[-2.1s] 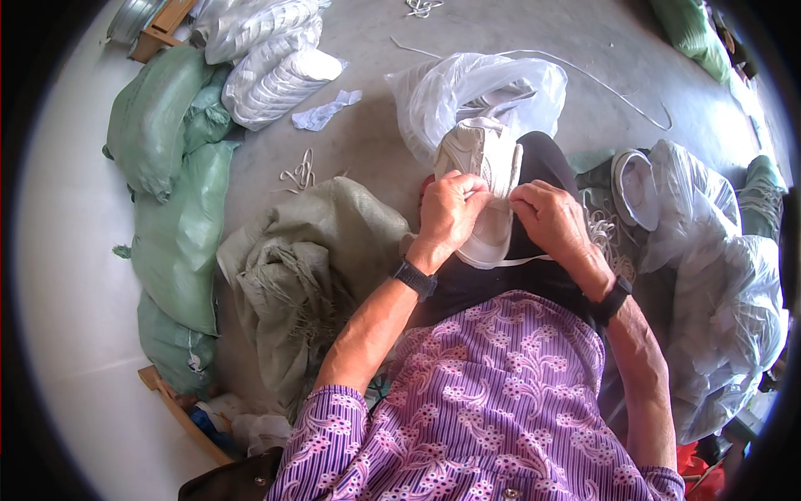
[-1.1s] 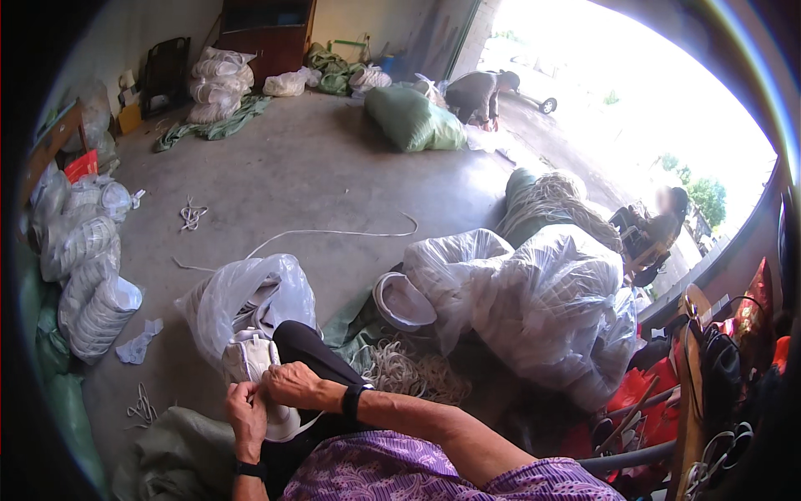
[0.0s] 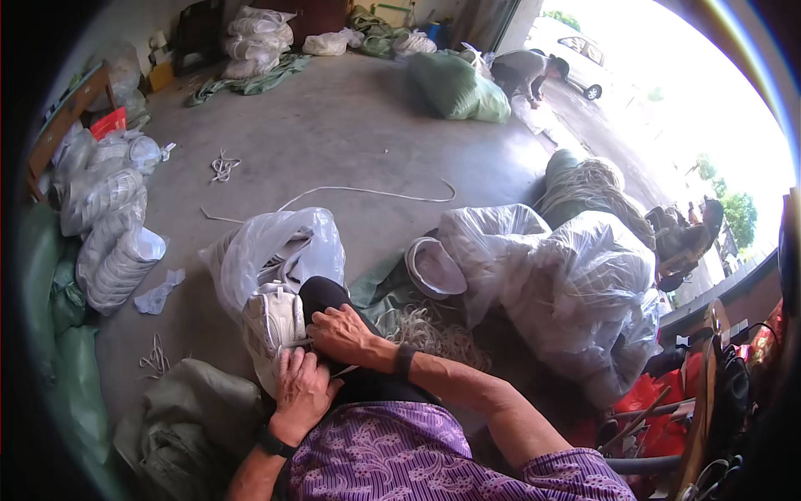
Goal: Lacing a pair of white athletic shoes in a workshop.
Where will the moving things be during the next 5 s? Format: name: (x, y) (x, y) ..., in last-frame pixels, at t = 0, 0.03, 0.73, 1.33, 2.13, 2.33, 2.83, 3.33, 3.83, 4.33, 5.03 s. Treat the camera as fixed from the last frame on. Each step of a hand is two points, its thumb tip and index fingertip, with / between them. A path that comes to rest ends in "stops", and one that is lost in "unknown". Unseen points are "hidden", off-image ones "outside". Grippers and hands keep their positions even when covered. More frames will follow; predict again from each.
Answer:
flat white shoelace: (300, 344) (299, 345) (283, 351) (276, 352) (281, 352) (274, 357) (280, 347) (271, 354) (285, 345) (284, 347) (279, 344)
left hand: (330, 380)/(324, 371) (331, 382)/(324, 373) (130, 377)/(146, 390) (136, 434)/(160, 432) (128, 465)/(156, 469) unknown
right hand: (320, 338)/(320, 334) (318, 339)/(319, 336) (413, 288)/(412, 284) (525, 259)/(523, 265) (588, 273)/(587, 267) (579, 287)/(584, 282) (650, 317)/(647, 317) (634, 275)/(632, 264) (359, 310)/(354, 304) (271, 353)/(268, 350) (284, 338)/(285, 332)

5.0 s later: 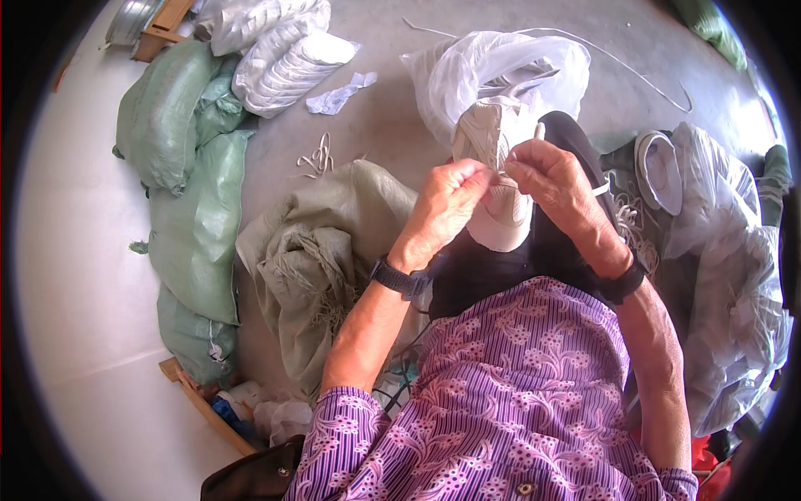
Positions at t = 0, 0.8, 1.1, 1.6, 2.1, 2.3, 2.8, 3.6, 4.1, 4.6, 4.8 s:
left hand: (492, 174)/(499, 184) (476, 166)/(473, 171) (480, 169)/(474, 175) (482, 172)/(472, 179) (493, 164)/(479, 168) (490, 165)/(478, 172) (489, 161)/(475, 167) (485, 161)/(483, 148) (482, 168)/(497, 150) (495, 189)/(493, 171) (496, 185)/(494, 168)
right hand: (514, 170)/(513, 162) (547, 185)/(547, 188) (537, 183)/(531, 183) (536, 185)/(533, 182) (534, 185)/(539, 184) (535, 184)/(536, 184) (538, 174)/(542, 170) (519, 166)/(513, 159) (522, 169)/(516, 162) (525, 165)/(518, 162) (511, 162)/(505, 160)

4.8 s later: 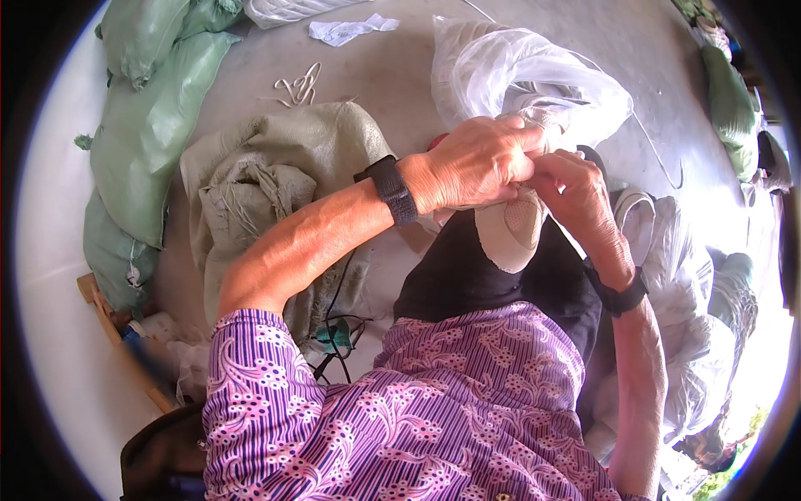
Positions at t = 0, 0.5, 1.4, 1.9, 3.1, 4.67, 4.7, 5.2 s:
white athletic shoe: (517, 192) (517, 189) (522, 188) (529, 189) (507, 180) (507, 178) (506, 177) (520, 182)
flat white shoelace: (529, 192) (527, 193) (549, 206) (553, 193) (530, 195) (531, 203) (530, 198) (544, 204)
left hand: (517, 193)/(525, 176) (514, 191)/(513, 175) (541, 185)/(535, 170) (548, 207)/(536, 206) (523, 179)/(520, 181) (536, 169)/(535, 162) (541, 163)/(539, 156) (580, 154)/(562, 169)
right hand: (540, 176)/(535, 171) (530, 180)/(526, 175) (595, 169)/(589, 164) (553, 212)/(551, 180) (526, 211)/(542, 199) (539, 203)/(542, 202) (539, 203)/(542, 202) (567, 171)/(561, 168)

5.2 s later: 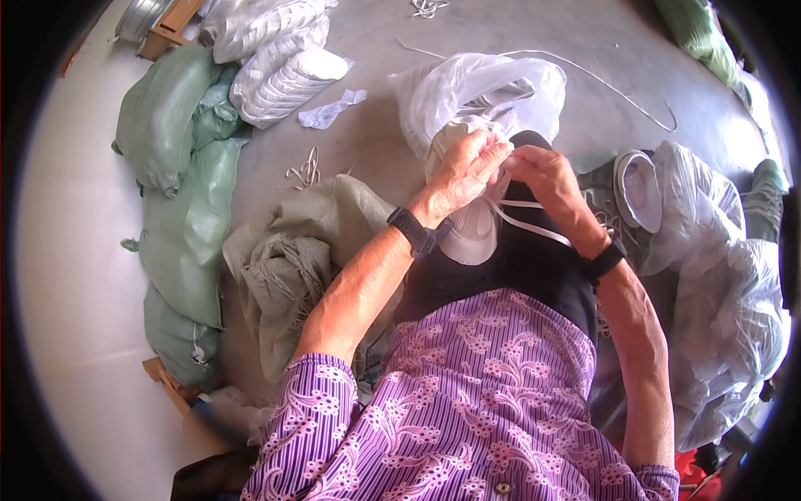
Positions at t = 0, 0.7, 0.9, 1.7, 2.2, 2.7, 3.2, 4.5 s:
flat white shoelace: (498, 200) (497, 203) (497, 205) (530, 182) (500, 189) (495, 186) (487, 195) (487, 197)
left hand: (505, 143)/(501, 164) (511, 142)/(512, 166) (510, 140)/(512, 170) (477, 225)/(434, 173) (466, 195)/(464, 180) (464, 197)/(459, 195) (446, 184)/(445, 189) (445, 183)/(450, 188)
right hand: (506, 163)/(505, 163) (517, 129)/(497, 135) (515, 131)/(495, 135) (718, 87)/(716, 80) (640, 121)/(638, 113) (522, 190)/(519, 178) (533, 176)/(532, 164) (541, 153)/(545, 150)

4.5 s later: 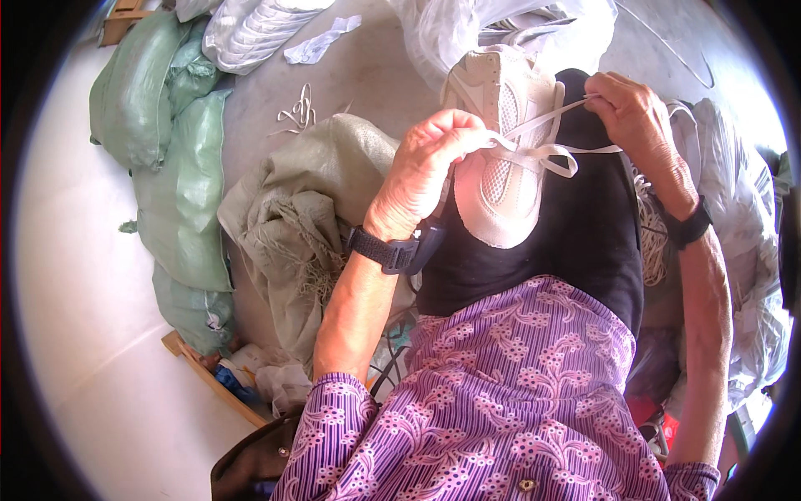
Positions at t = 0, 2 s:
flat white shoelace: (527, 149) (506, 142)
left hand: (474, 132)/(480, 138) (509, 164)/(482, 119)
right hand: (592, 98)/(597, 95) (548, 119)/(548, 108)

